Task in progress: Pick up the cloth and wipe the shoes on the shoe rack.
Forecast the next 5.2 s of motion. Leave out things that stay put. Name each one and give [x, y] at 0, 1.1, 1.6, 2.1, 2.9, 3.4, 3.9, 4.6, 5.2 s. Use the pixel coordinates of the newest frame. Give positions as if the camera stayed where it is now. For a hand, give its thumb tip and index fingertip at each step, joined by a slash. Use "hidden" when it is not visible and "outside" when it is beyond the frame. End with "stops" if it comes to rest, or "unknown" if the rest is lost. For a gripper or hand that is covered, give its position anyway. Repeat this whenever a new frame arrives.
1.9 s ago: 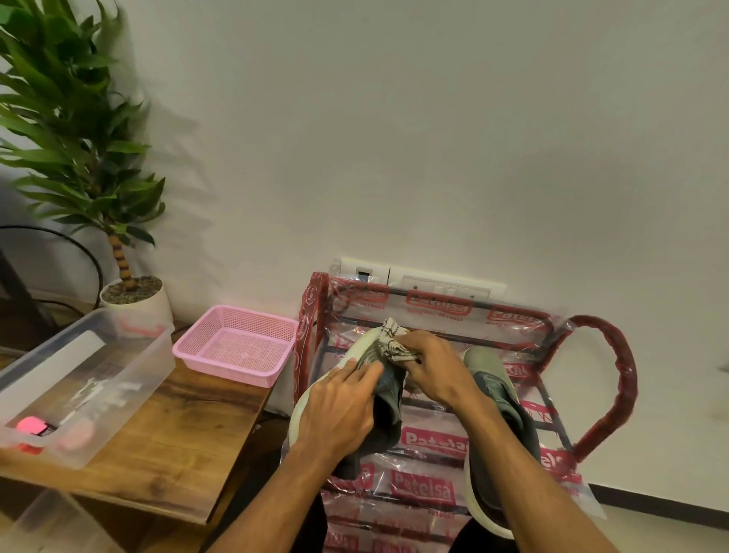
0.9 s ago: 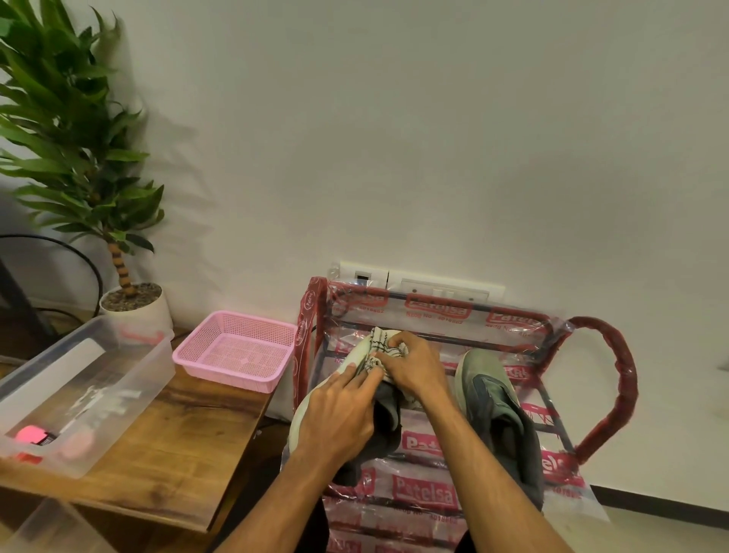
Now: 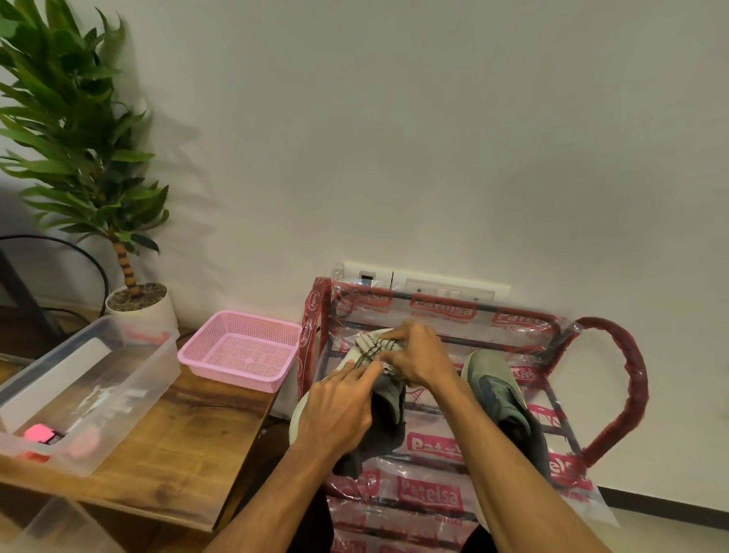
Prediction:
white checked cloth: [375, 349] [390, 374] [387, 369] [398, 366] [408, 361] [407, 392] [409, 404] [412, 408] [408, 392]
grey-green sneaker with white sole: [360, 405] [362, 407] [363, 406] [366, 408] [379, 405] [385, 421] [385, 428] [386, 425] [392, 415]
left hand: [364, 408]/[375, 378] [364, 416]/[375, 388] [367, 411]/[378, 391] [383, 416]/[391, 392] [393, 396]/[382, 378] [377, 399]/[388, 368] [379, 414]/[387, 384] [390, 408]/[395, 366] [404, 415]/[389, 364]
right hand: [378, 352]/[382, 335] [391, 369]/[380, 357] [391, 359]/[384, 350] [386, 362]/[392, 346] [400, 354]/[403, 339] [409, 376]/[407, 377] [412, 382]/[412, 388] [415, 389]/[406, 393] [406, 365]/[401, 359]

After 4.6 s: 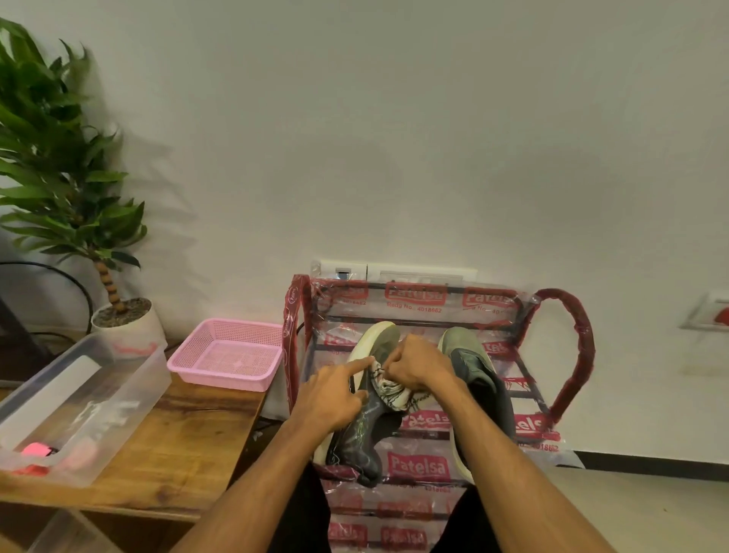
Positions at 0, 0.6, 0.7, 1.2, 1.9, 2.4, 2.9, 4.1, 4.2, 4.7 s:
white checked cloth: [392, 388] [388, 374] [386, 378] [381, 351] [359, 323] [377, 359] [392, 366] [376, 379] [372, 374] [394, 393]
left hand: [370, 389]/[373, 351] [383, 393]/[367, 349] [381, 399]/[367, 350] [385, 408]/[366, 351] [383, 404]/[365, 368] [385, 408]/[363, 369] [388, 412]/[365, 371] [382, 411]/[365, 368] [383, 410]/[364, 371] [383, 410]/[362, 363]
right hand: [393, 370]/[386, 375] [383, 349]/[379, 345] [378, 360]/[374, 356] [382, 336]/[381, 329] [362, 320]/[357, 309] [379, 341]/[377, 351] [390, 351]/[383, 354] [376, 364]/[370, 364] [375, 354]/[374, 354] [382, 379]/[369, 380]

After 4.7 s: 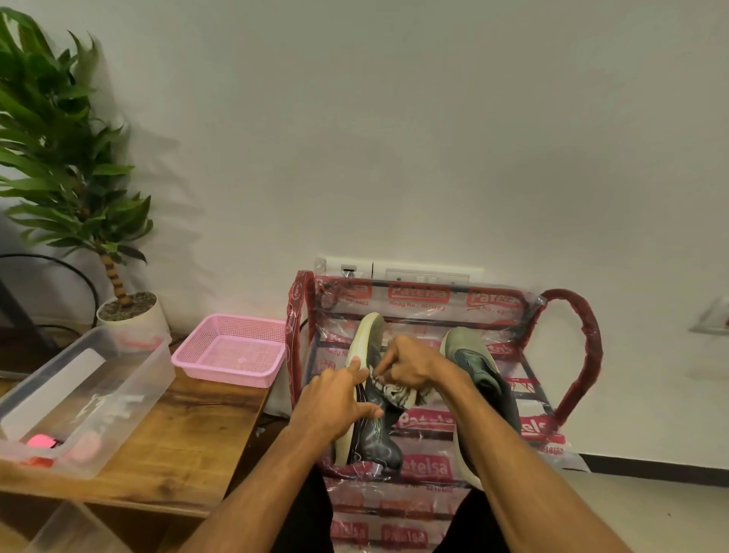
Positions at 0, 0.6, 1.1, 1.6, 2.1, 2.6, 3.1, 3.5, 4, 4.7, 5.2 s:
white checked cloth: [399, 392] [385, 367] [400, 371] [353, 344] [380, 341] [391, 397] [390, 398] [383, 391] [388, 399] [394, 379] [354, 387]
left hand: [388, 409]/[367, 361] [385, 410]/[365, 359] [389, 411]/[369, 361] [386, 410]/[371, 374] [386, 410]/[366, 362] [385, 421]/[369, 365] [394, 405]/[372, 366] [392, 406]/[374, 370] [364, 394]/[372, 377] [361, 394]/[359, 358] [366, 410]/[358, 376]
right hand: [387, 378]/[374, 378] [386, 352]/[376, 348] [387, 350]/[376, 346] [356, 342]/[349, 338] [381, 324]/[375, 333] [388, 375]/[381, 378] [387, 377]/[381, 381] [379, 374]/[375, 369] [384, 376]/[375, 373] [392, 360]/[384, 356] [358, 369]/[349, 364]

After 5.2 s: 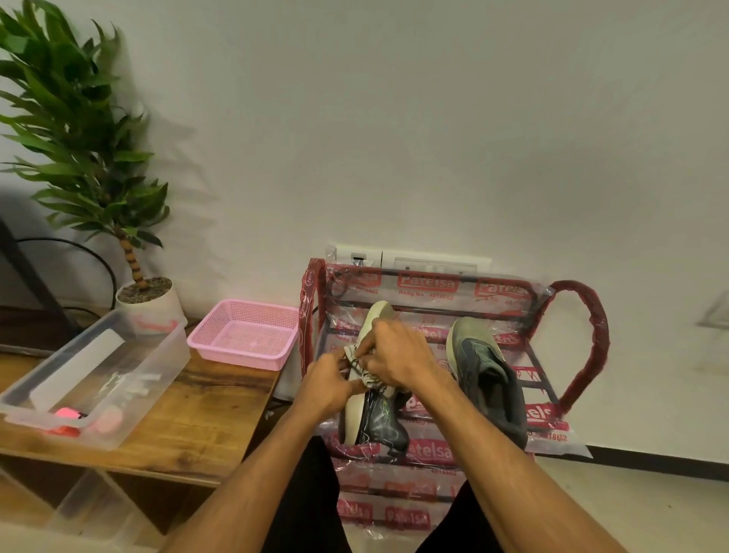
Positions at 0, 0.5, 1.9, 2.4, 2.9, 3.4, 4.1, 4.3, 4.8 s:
white checked cloth: [363, 369] [376, 369] [380, 355] [378, 376] [377, 375] [378, 386] [376, 396] [384, 388] [397, 396]
left hand: [375, 391]/[367, 359] [376, 384]/[370, 359] [361, 382]/[361, 356] [361, 382]/[362, 355] [365, 381]/[368, 355] [364, 388]/[367, 359] stops
right hand: [367, 352]/[359, 347] [376, 354]/[366, 350] [377, 343]/[375, 337] [375, 359]/[370, 352] [371, 359]/[371, 350] [371, 371]/[371, 359] [375, 385]/[374, 372] [379, 372]/[379, 360] [393, 380]/[388, 378]

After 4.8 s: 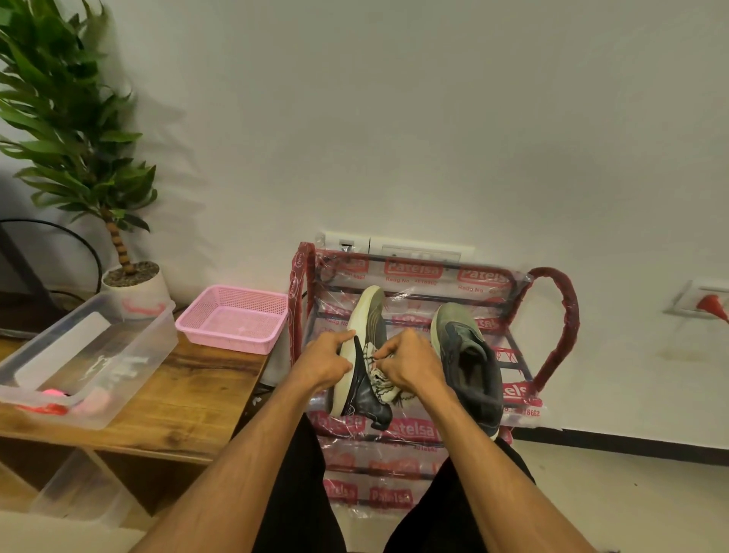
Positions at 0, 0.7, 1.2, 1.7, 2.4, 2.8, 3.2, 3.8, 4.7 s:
white checked cloth: [382, 376] [390, 374] [399, 378] [407, 377] [393, 369] [359, 367] [360, 370] [347, 362] [353, 364]
left hand: [346, 368]/[353, 328] [347, 364]/[350, 327] [348, 367]/[352, 331] [348, 367]/[352, 332] [348, 367]/[351, 332] [350, 374]/[344, 323] [353, 370]/[360, 342] [330, 396]/[351, 349] [341, 397]/[359, 347]
right hand: [378, 361]/[373, 359] [384, 356]/[384, 360] [394, 356]/[387, 362] [407, 359]/[392, 362] [388, 348]/[378, 348] [358, 353]/[355, 343] [362, 357]/[359, 347] [352, 352]/[351, 340] [354, 349]/[356, 335]

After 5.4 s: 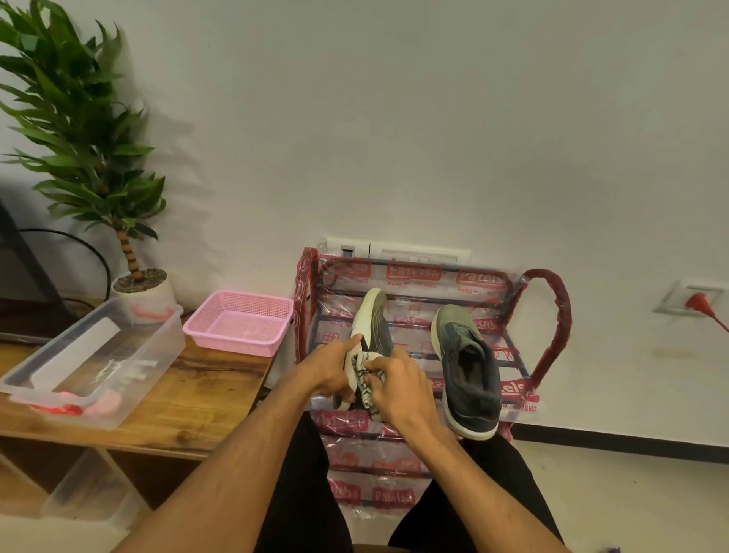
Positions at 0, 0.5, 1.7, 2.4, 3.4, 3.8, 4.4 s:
white checked cloth: [366, 380] [379, 380] [406, 388] [393, 392] [369, 386] [401, 368] [383, 386]
right hand: [367, 372]/[366, 359] [383, 371]/[379, 363] [397, 374]/[386, 376] [388, 378]/[383, 375] [377, 379]/[373, 377] [410, 362]/[403, 362] [388, 373]/[377, 376]

